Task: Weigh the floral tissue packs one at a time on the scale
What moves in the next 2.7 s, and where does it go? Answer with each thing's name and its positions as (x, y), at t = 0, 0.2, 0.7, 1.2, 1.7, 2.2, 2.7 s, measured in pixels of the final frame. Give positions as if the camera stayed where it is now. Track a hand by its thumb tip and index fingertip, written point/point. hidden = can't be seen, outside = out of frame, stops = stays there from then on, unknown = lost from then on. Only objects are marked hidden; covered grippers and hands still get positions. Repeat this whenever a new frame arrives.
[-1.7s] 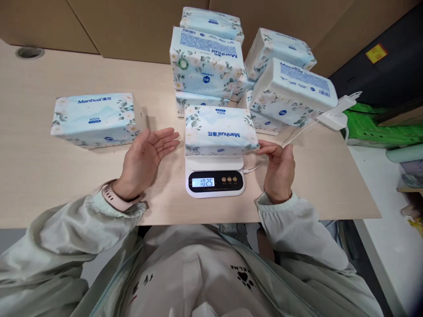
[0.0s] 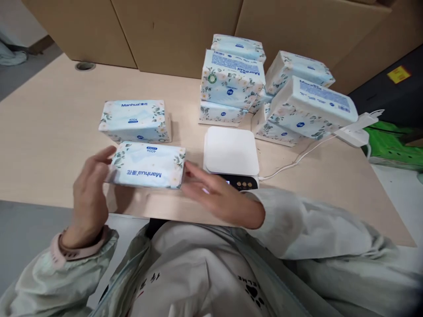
floral tissue pack: (135, 121) (135, 121) (184, 45) (240, 138) (252, 134) stops
left hand: (105, 153)/(111, 146) (67, 113)/(92, 123) unknown

